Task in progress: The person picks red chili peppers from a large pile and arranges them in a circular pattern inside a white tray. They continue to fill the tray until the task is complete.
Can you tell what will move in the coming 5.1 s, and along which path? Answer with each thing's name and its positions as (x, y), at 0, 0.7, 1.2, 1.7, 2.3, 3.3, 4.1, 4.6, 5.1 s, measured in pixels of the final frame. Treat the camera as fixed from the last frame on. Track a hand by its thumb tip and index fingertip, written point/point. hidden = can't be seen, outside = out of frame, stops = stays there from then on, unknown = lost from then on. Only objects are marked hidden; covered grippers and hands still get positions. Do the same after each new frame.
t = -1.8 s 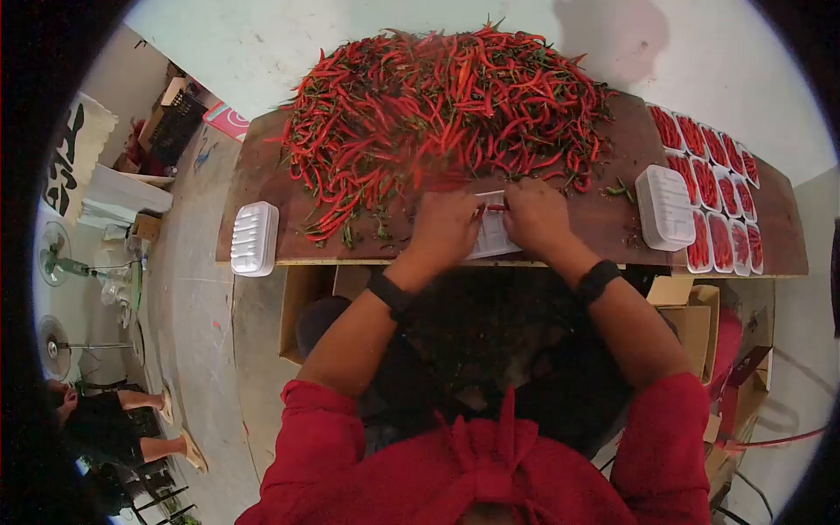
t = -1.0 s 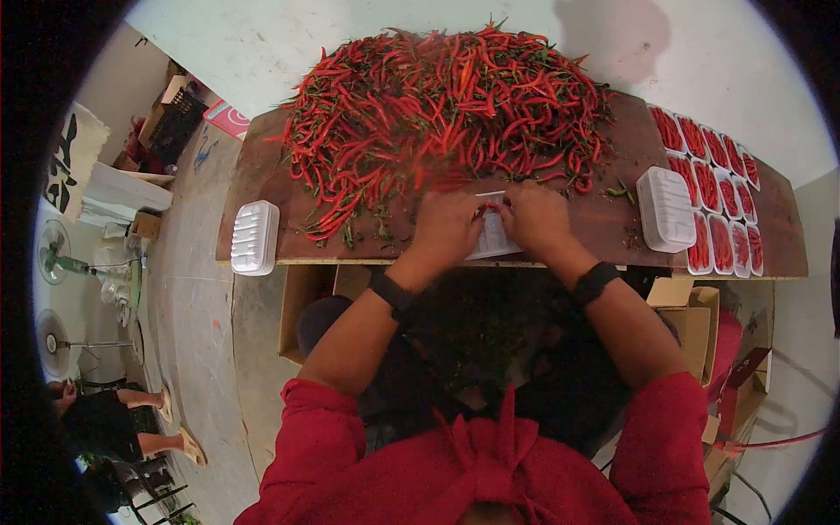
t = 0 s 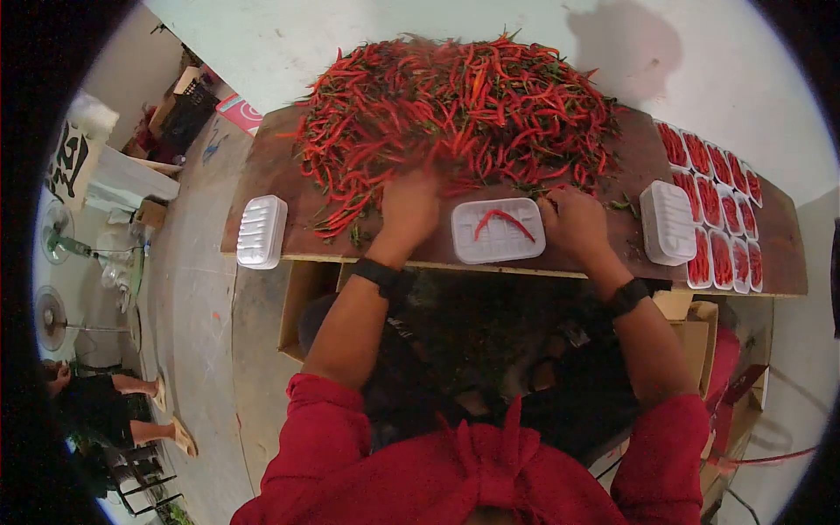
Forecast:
small red chili pepper: hidden (493, 278) (504, 299) (508, 270) (482, 218) (486, 216) (475, 220) stops
red chili pepper: hidden hidden hidden hidden hidden hidden hidden (492, 255) (484, 288)
left hand: (435, 204)/(430, 190) (476, 283)/(474, 274) (490, 299)/(485, 288) (503, 294)/(497, 281) (475, 221)/(470, 210) (481, 217)/(476, 213) (464, 182)/(456, 184) (472, 249)/(476, 262) (475, 288)/(473, 283)
right hand: (541, 208)/(550, 200) (508, 289)/(500, 274) (516, 307)/(522, 293) (520, 283)/(525, 274) (532, 233)/(535, 225) (542, 230)/(547, 220) (543, 224)/(544, 205) (502, 264)/(500, 247) (497, 298)/(490, 286)

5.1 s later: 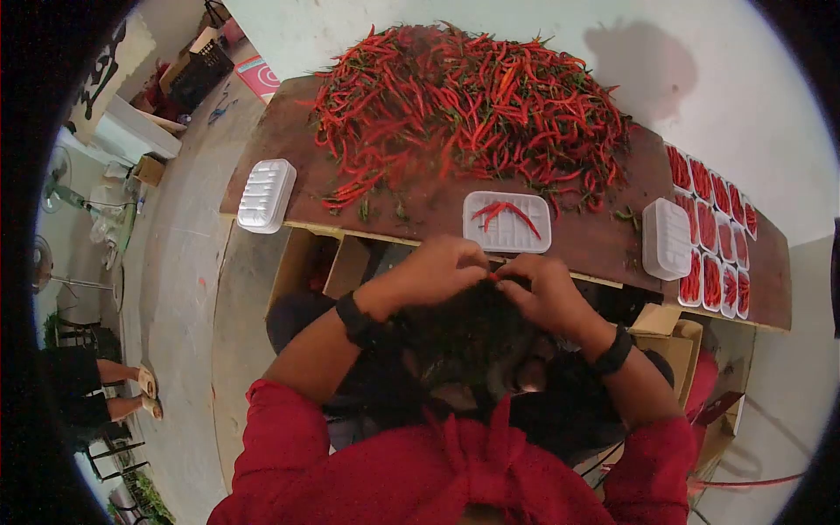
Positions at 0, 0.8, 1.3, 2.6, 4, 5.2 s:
red chili pepper: (492, 276) (497, 274) (499, 266) (506, 209) (507, 208) hidden
left hand: (483, 274)/(480, 269) (484, 266)/(477, 265) (470, 283)/(467, 265) (489, 220)/(490, 202) (462, 177)/(463, 172) (486, 227)/(489, 222)
right hand: (504, 286)/(498, 275) (508, 288)/(505, 279) (514, 282)/(514, 272) (522, 223)/(530, 221) (527, 217)/(537, 216) (529, 187)/(499, 197)

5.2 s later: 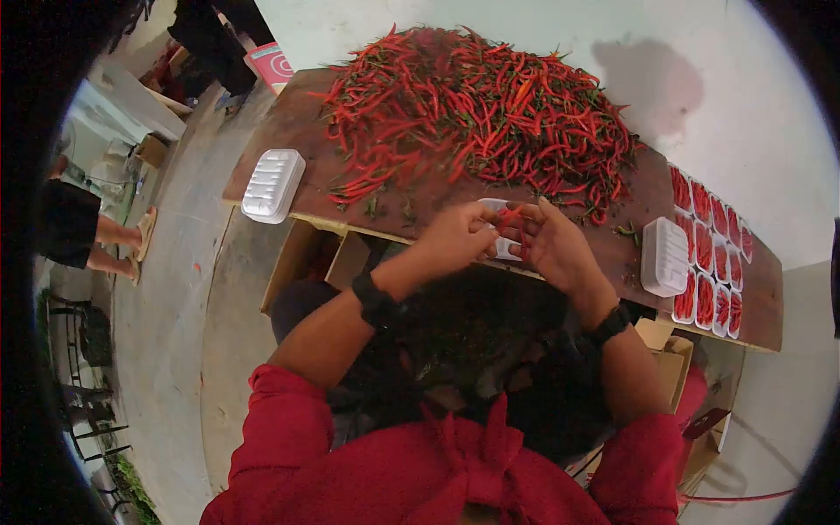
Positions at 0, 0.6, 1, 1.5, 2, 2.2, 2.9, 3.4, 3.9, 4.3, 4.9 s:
thin orange-red chili pepper: (499, 226) (299, 268) hidden hidden hidden hidden hidden hidden hidden hidden hidden
red chili pepper: hidden hidden hidden hidden (487, 259) (509, 261) (538, 270) (525, 239) (514, 211) stops
left hand: (496, 234)/(499, 229) (279, 247)/(275, 237) (364, 198)/(360, 182) (387, 179)/(387, 174) (477, 259)/(488, 239) (500, 273)/(511, 254) (519, 282)/(520, 273) (493, 255)/(498, 247) (503, 211)/(500, 201) stops
right hand: (540, 198)/(510, 205) (523, 214)/(510, 218) (615, 180)/(602, 180) (597, 258)/(581, 252) (490, 270)/(485, 268) (507, 273)/(501, 272) (533, 276)/(534, 280) (524, 308)/(524, 325) (511, 287)/(515, 291) (524, 277)/(527, 277) (536, 263)/(541, 248)

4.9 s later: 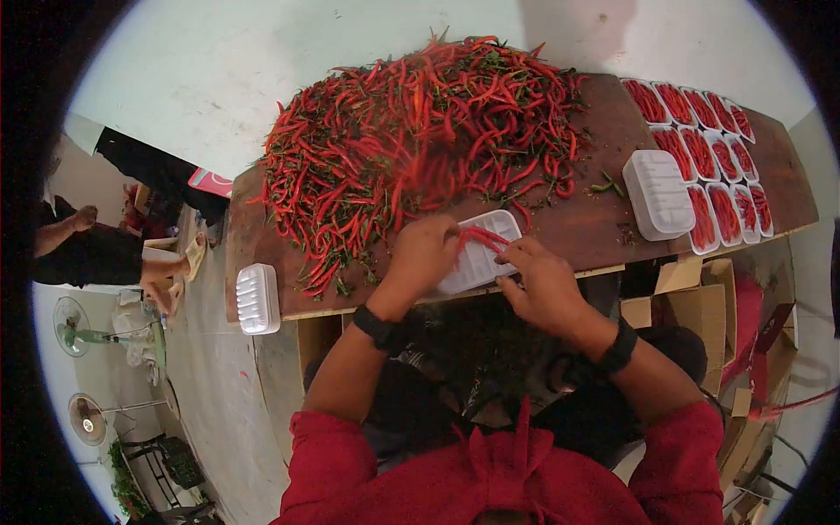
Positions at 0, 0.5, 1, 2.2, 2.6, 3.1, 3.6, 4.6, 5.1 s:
red chili pepper: hidden hidden hidden (473, 292) (475, 297) (480, 273) (460, 241) stops
left hand: (455, 240)/(452, 232) (450, 217)/(450, 199) (396, 197)/(391, 188) (457, 300)/(454, 294) (458, 300)/(451, 296) (463, 291)/(461, 275) (446, 272)/(441, 256) (447, 277)/(441, 271) (411, 240)/(406, 225)
right hand: (503, 282)/(504, 261) (504, 284)/(505, 263) (501, 285)/(502, 265) (488, 297)/(483, 285) (487, 308)/(495, 297) (490, 283)/(490, 275) (478, 248)/(487, 239) (480, 241)/(492, 237) (478, 234)/(493, 227)

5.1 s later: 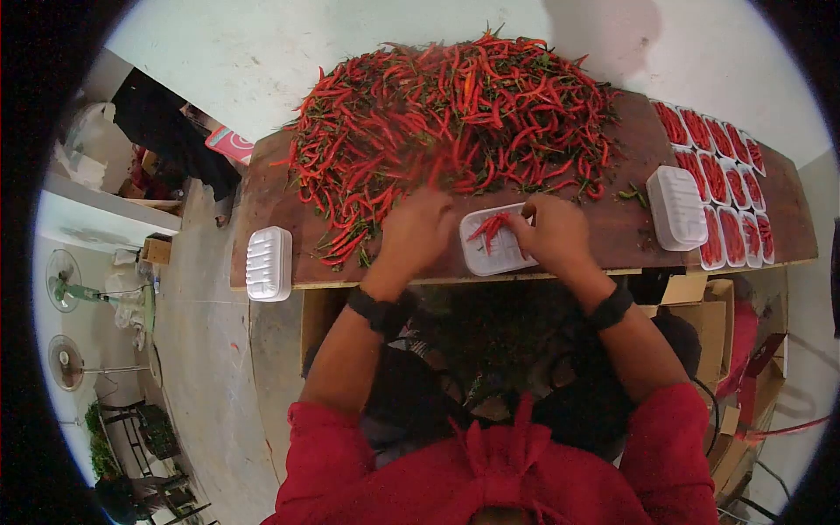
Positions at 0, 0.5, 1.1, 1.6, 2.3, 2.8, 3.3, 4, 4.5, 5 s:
short red chili pepper: hidden hidden (485, 272) (478, 281) (481, 284) (483, 286) (585, 264) hidden hidden hidden
bright red chili pepper: hidden hidden hidden hidden hidden hidden hidden (433, 189) (506, 302) (509, 320)
left hand: (449, 217)/(445, 202) (435, 206)/(431, 191) (479, 278)/(482, 271) (473, 290)/(469, 287) (420, 271)/(413, 260) (469, 292)/(471, 277) (425, 220)/(423, 201) (418, 204)/(415, 197) (479, 307)/(480, 293) (478, 297)/(465, 293)
right hand: (515, 220)/(529, 216) (528, 219)/(537, 213) (494, 273)/(496, 270) (489, 287)/(496, 280) (467, 321)/(481, 313) (482, 299)/(468, 290) (578, 277)/(579, 278) (614, 279)/(620, 267) (526, 314)/(524, 293) (528, 328)/(534, 323)

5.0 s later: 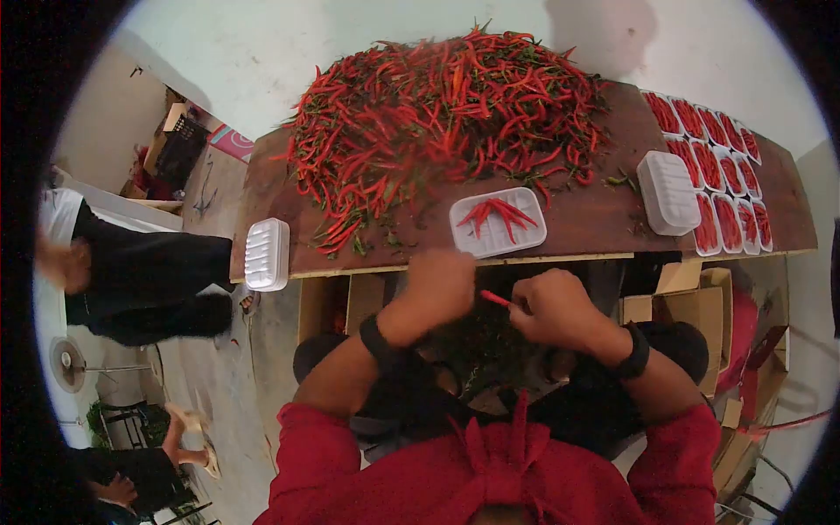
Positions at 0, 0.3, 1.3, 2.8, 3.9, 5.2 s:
bright red chili pepper: (496, 299) (510, 268) (500, 212) stops
left hand: (467, 280)/(455, 277) (496, 286)/(489, 284) (488, 211)/(479, 196) (483, 205)/(482, 190) (360, 217)/(351, 213) (410, 224)/(401, 221)
right hand: (517, 309)/(524, 304) (532, 280)/(537, 282) (528, 240)/(528, 217) (518, 243)/(515, 215) (470, 281)/(469, 261) (499, 226)/(500, 217)

